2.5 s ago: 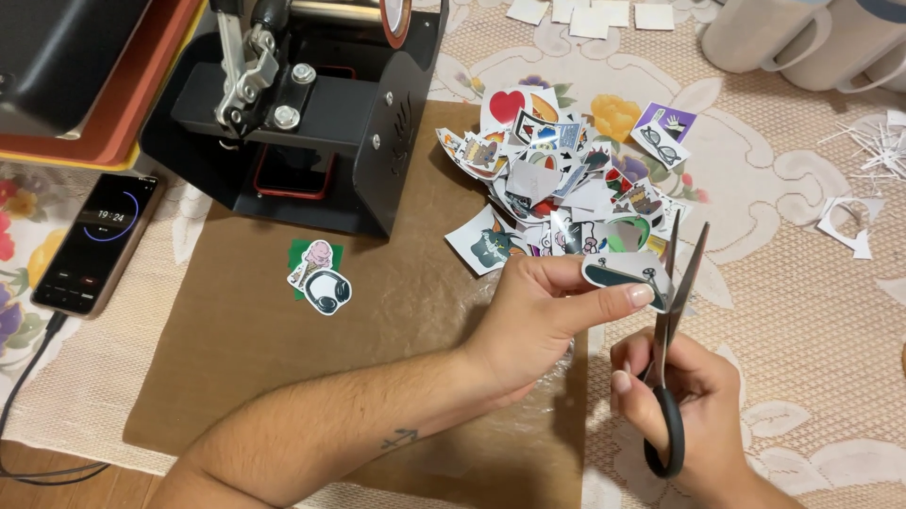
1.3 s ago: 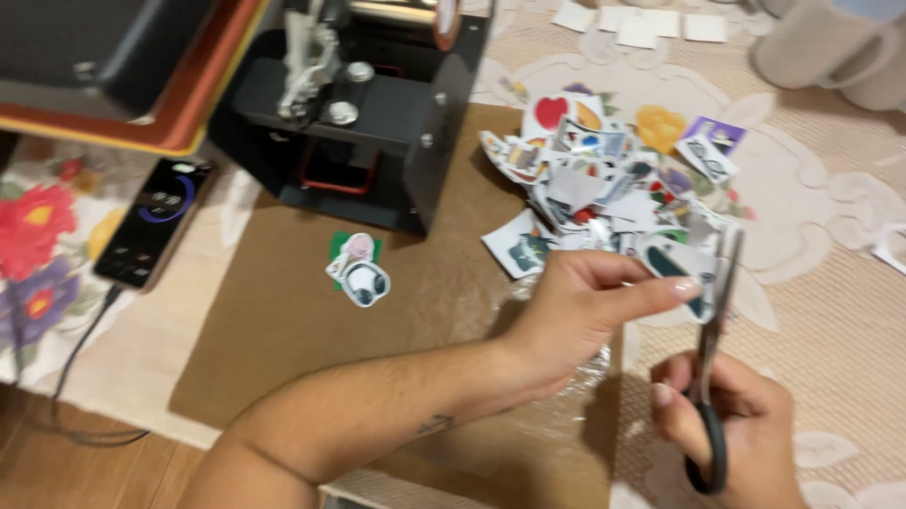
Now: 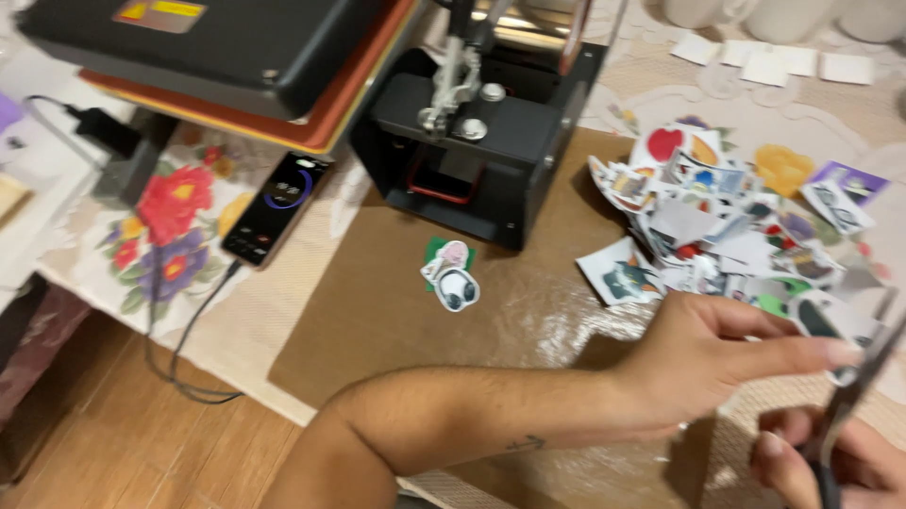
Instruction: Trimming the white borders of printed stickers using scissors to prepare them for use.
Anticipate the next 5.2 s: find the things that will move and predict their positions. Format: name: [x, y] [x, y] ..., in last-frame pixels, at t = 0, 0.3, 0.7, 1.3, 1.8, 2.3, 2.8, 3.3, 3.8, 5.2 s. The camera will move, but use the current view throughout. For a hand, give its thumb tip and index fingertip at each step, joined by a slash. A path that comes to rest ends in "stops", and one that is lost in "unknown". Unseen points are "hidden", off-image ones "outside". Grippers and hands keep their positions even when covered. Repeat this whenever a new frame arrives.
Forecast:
black-handled scissors: [847, 407] [831, 424] [835, 429] [832, 427] [838, 432] [846, 428] [835, 422] [833, 429] [835, 428] [846, 421]
skateboard sticker: [830, 332] [827, 349] [834, 369] [829, 366] [833, 375] [846, 365] [837, 352] [834, 369] [833, 378] [830, 375]
left hand: [834, 353]/[824, 355] [840, 370]/[826, 378] [851, 387]/[823, 410] [842, 383]/[812, 398] [840, 394]/[825, 401] [837, 377]/[829, 360] [830, 362]/[831, 343] [830, 379]/[825, 367] [833, 389]/[824, 376] [827, 385]/[822, 373]
right hand: [770, 434]/[768, 438] [757, 447]/[774, 465] [760, 447]/[782, 463] [760, 446]/[780, 459] [767, 449]/[786, 464] [774, 452]/[792, 464] [767, 453]/[781, 467] [768, 451]/[785, 464] [769, 449]/[788, 467] [777, 445]/[796, 460]

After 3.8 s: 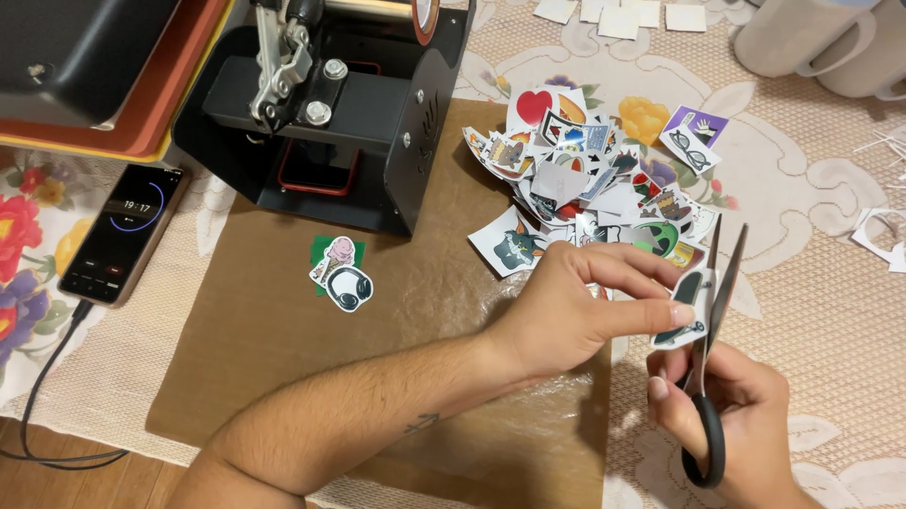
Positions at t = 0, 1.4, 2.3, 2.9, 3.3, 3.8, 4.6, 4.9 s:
black-handled scissors: [702, 349] [711, 341] [708, 342] [704, 343] [705, 344] [722, 343] [765, 348] [711, 374]
skateboard sticker: [685, 307] [684, 305] [673, 285] [655, 273] [651, 285] [663, 288] [675, 334] [670, 331]
left hand: [686, 318]/[679, 306] [682, 314]/[678, 303] [671, 287]/[670, 275] [664, 272]/[664, 266] [671, 284]/[673, 283] [673, 287]/[672, 274] [698, 332]/[704, 320] [702, 328]/[703, 322]
right hand: [652, 381]/[670, 393] [660, 376]/[677, 386] [656, 376]/[675, 389] [653, 380]/[671, 393] [654, 381]/[674, 394] [665, 376]/[683, 386] [677, 366]/[710, 369] [639, 405]/[667, 415]

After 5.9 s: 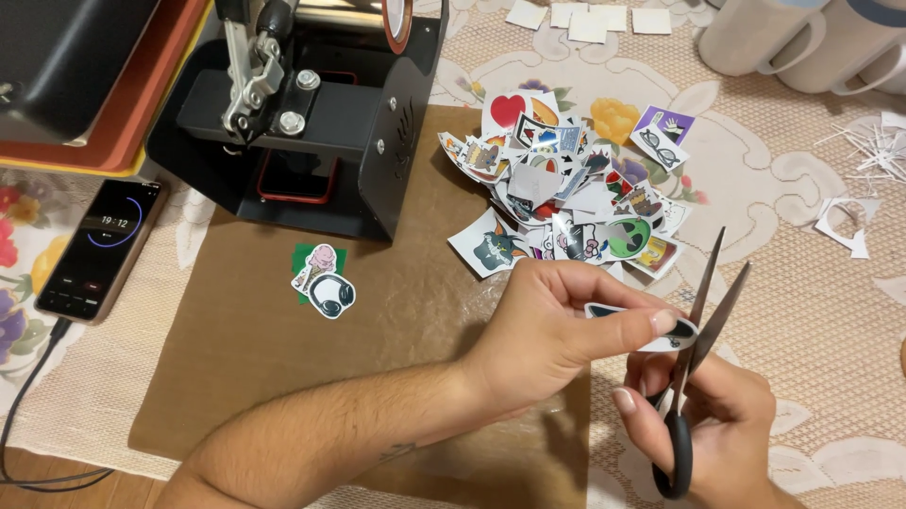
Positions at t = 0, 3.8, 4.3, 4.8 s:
black-handled scissors: [684, 363] hidden hidden [597, 351]
skateboard sticker: [643, 328] [322, 299] stops
left hand: [666, 323]/[668, 316] [120, 290]/[69, 255] [118, 289]/[71, 262] [112, 297]/[45, 254]

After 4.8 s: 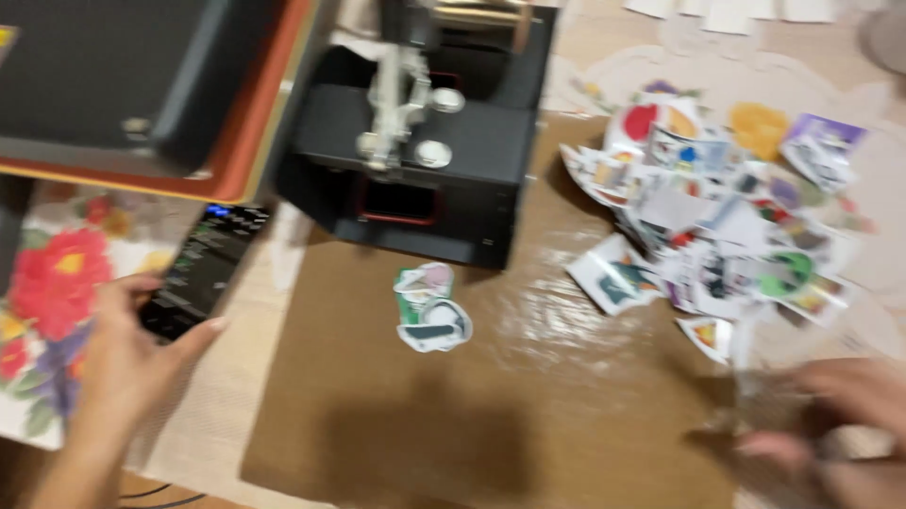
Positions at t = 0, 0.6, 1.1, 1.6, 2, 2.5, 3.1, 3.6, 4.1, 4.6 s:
black-handled scissors: [793, 431] [698, 467] [692, 462] [692, 462] [682, 456] [765, 504] outside outside outside outside
red and orange flame sticker: [706, 336] [706, 336] [706, 336] [706, 336] [731, 329] [769, 316] [809, 430] [861, 443] outside outside
white paper border offcut: [745, 344] [745, 344] [805, 360] outside stops
left hand: [220, 327]/[156, 284] [651, 471]/[668, 447] [672, 472]/[659, 459] [664, 439]/[659, 426] [721, 346]/[707, 343] [761, 331]/[788, 320] [810, 454]/[791, 433] [892, 449]/[865, 429] outside outside
right hand: [719, 474]/[746, 406] [732, 503]/[701, 453] outside/[896, 375] outside [700, 498]/[686, 450] outside/[754, 483] [834, 439]/[882, 432] [865, 457]/outside outside outside

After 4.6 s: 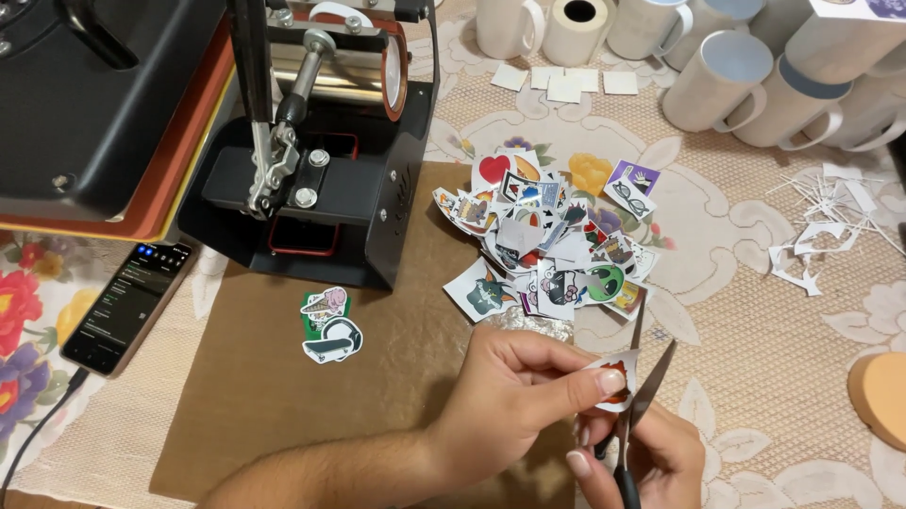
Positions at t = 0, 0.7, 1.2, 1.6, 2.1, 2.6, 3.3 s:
right hand: [568, 450]/[586, 445] [579, 439]/[590, 450] [579, 437]/[579, 417] [580, 442]/[598, 454] [588, 433]/[596, 437] [589, 430]/[598, 438] [588, 434]/[613, 457]

